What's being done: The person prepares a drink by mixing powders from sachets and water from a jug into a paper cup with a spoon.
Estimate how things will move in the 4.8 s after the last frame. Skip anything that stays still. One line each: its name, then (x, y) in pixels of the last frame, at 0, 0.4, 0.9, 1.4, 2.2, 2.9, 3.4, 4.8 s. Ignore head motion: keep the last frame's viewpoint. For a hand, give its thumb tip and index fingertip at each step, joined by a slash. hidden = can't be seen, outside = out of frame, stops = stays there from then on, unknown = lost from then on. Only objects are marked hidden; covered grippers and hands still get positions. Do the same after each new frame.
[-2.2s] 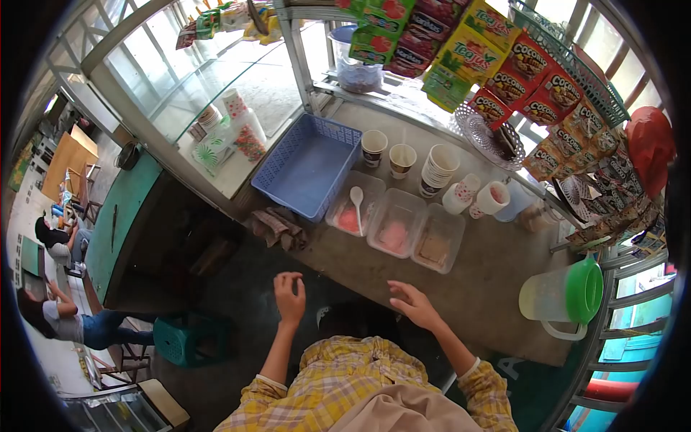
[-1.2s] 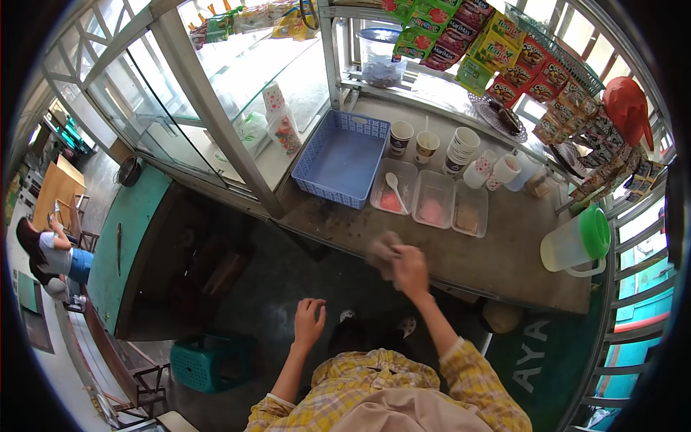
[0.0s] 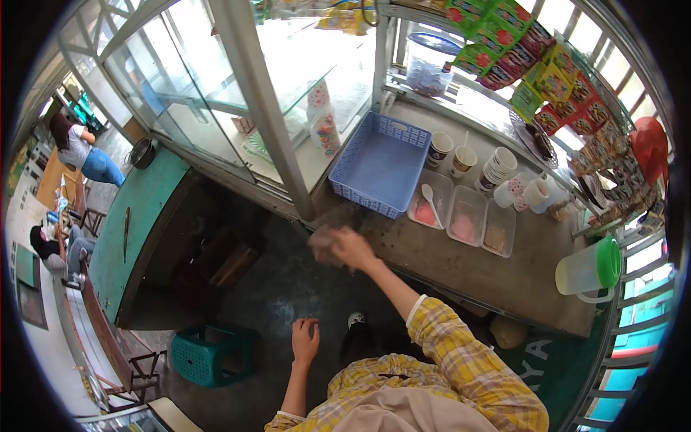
brown cleaning cloth: (325, 245) (472, 289) (530, 277) (500, 273) (477, 265) (456, 258) (464, 284) (502, 342)
clear tub of pink powder: (466, 216) (466, 216) (466, 216) (470, 210) (474, 198) (472, 213) (477, 219) (469, 216)
left hand: (316, 327)/(315, 321) (340, 314)/(341, 310) (451, 282)/(456, 273) (461, 235)/(465, 232) (463, 231)/(468, 227) (455, 245)/(460, 242) (460, 247)/(465, 244) (457, 239)/(457, 237)
right hand: (335, 248)/(329, 231) (476, 300)/(483, 283) (526, 286)/(536, 278) (496, 289)/(505, 271) (459, 216)/(467, 204) (455, 264)/(456, 254) (471, 295)/(468, 282) (505, 350)/(511, 338)

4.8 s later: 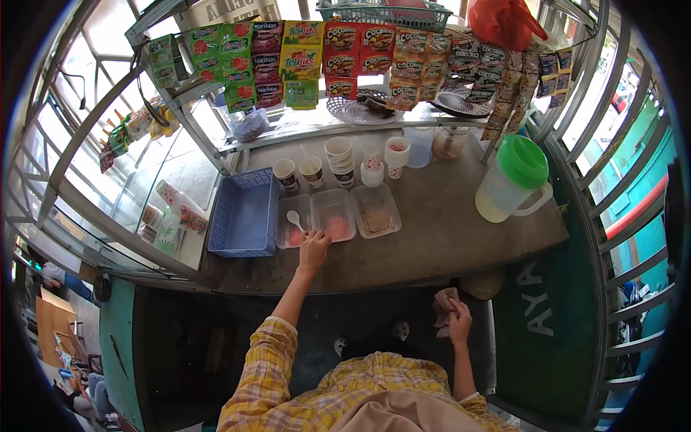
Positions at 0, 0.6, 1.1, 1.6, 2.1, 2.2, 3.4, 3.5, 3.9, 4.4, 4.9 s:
brown cleaning cloth: (445, 308) (437, 309) (429, 309) (433, 311) (461, 249) (457, 246) (370, 196) (365, 196) (362, 214) (387, 252) (369, 322)
clear tub of brown powder: (376, 211) (376, 211) (376, 211) (376, 211) (375, 209) (377, 209) (306, 312) (307, 312) (311, 314) (318, 297) (341, 267)
left hand: (329, 243)/(329, 242) (305, 248)/(305, 245) (332, 247)/(332, 242) (344, 245)/(343, 238) (375, 239)/(377, 233) (378, 239)/(380, 233) (319, 350)/(322, 344) (321, 350)/(323, 344) (325, 351)/(327, 344) (329, 335)/(331, 329) (346, 308)/(350, 299)
right hand: (454, 313)/(452, 299) (445, 315)/(443, 302) (438, 314)/(436, 302) (441, 319)/(440, 306) (463, 263)/(470, 241) (462, 256)/(467, 235) (377, 203)/(371, 190) (373, 201)/(366, 189) (370, 224)/(358, 214) (398, 254)/(386, 244) (368, 298)/(359, 292)

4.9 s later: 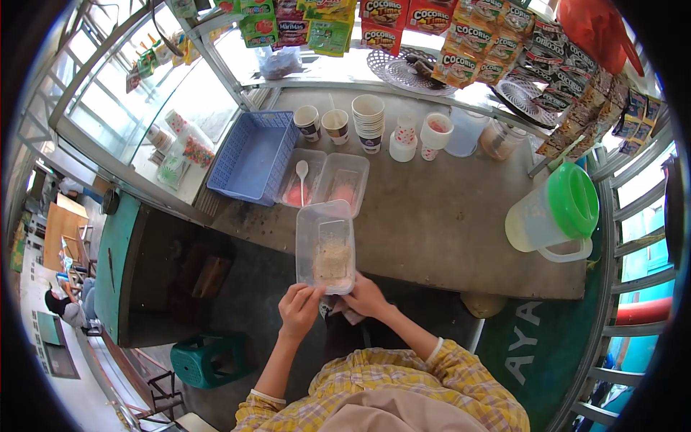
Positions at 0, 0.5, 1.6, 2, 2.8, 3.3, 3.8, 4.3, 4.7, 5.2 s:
brown cleaning cloth: (344, 309) (446, 253) (447, 256) (400, 266) (237, 222) stops
clear tub of brown powder: (325, 247) (382, 230) (390, 194) stops
purple printed paper cup: (368, 107) (368, 107) (368, 107) (368, 107) (368, 107) (368, 107) (368, 107) (367, 108) (367, 109) (373, 94)
left hand: (316, 294)/(321, 287) (362, 272)/(371, 263) (379, 230)/(381, 222) (349, 291)/(338, 298) (241, 277)/(257, 276) (303, 253)/(310, 250) (347, 151)/(338, 132) (368, 123)/(351, 104) (369, 124)/(351, 105) (374, 125)/(347, 98)
right hand: (348, 287)/(340, 277) (451, 266)/(453, 248) (449, 270)/(454, 251) (398, 282)/(396, 263) (220, 299)/(214, 282) (358, 277)/(360, 268) (384, 137)/(382, 121) (376, 121)/(371, 112) (377, 121)/(371, 111) (386, 102)/(380, 90)

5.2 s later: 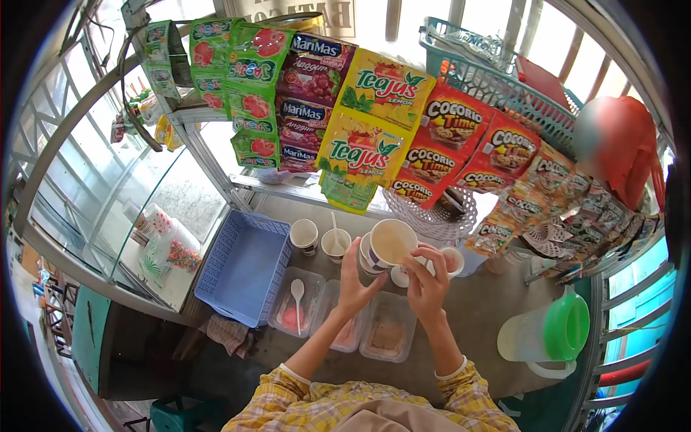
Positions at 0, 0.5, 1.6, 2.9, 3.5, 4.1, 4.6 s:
brown cleaning cloth: (230, 335) (230, 335) (230, 335) (223, 338) (225, 360) (240, 377) (252, 383)
purple printed paper cup: (390, 244) (346, 327) (227, 356) (187, 377) (193, 370) (189, 378) (193, 374)
left hand: (386, 276)/(357, 239) (363, 349)/(335, 303) (221, 358)/(214, 341) (179, 372)/(174, 376) (195, 368)/(180, 367) (180, 379)/(169, 372) (185, 373)/(168, 369)
right hand: (408, 268)/(404, 259) (379, 351)/(377, 341) (258, 388)/(243, 363) (227, 343)/(215, 333) (223, 364)/(206, 351) (219, 371)/(207, 361) (229, 377)/(218, 370)

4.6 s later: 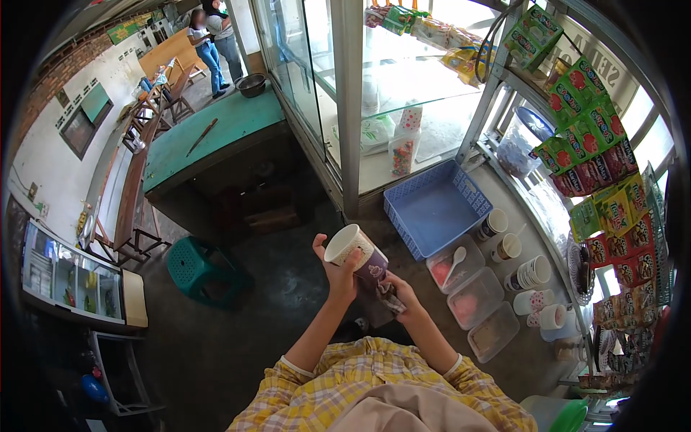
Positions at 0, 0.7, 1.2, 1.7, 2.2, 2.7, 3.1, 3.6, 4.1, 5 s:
brown cleaning cloth: (382, 299) (373, 235) (375, 241) stops
purple printed paper cup: (357, 256) (353, 270) (402, 282) (414, 295) (456, 355) (461, 363) (459, 353) (475, 373) (507, 392) (524, 405)
plastic jug with green lid: (554, 414) (554, 414) (554, 414) (554, 414) (554, 414) (554, 414) (554, 414) (548, 424) (536, 431) outside
left hand: (358, 251)/(325, 234) (380, 276)/(334, 262) (407, 314)/(379, 270) (379, 292)/(371, 279) (439, 324)/(432, 317) (448, 374)/(478, 352) (446, 365)/(473, 337) (460, 386)/(488, 359) (496, 405)/(520, 376) (512, 416)/(535, 392)
right hand: (381, 281)/(370, 268) (376, 267)/(378, 242) (384, 296)/(402, 274) (398, 304)/(421, 290) (442, 349)/(464, 353) (447, 368)/(476, 357) outside outside outside outside

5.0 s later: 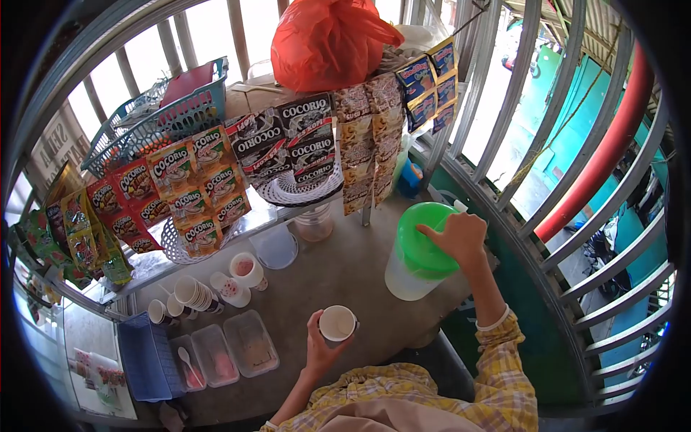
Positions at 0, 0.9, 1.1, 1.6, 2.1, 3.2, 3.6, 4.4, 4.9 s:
purple printed paper cup: (337, 324) (328, 330) (327, 329) (326, 327) hidden (302, 348) (247, 390) outside outside
yellow and blue tissue pack: hidden hidden hidden hidden (144, 394) (144, 394) (144, 394) (131, 388) (136, 376)
right hand: (419, 231)/(454, 235) (424, 234)/(452, 229) (425, 234)/(452, 229) (427, 236)/(454, 230) (428, 236)/(454, 231) (440, 257)/(452, 246) (252, 364)/(241, 347) (152, 399)/(141, 384) (135, 368)/(131, 347)

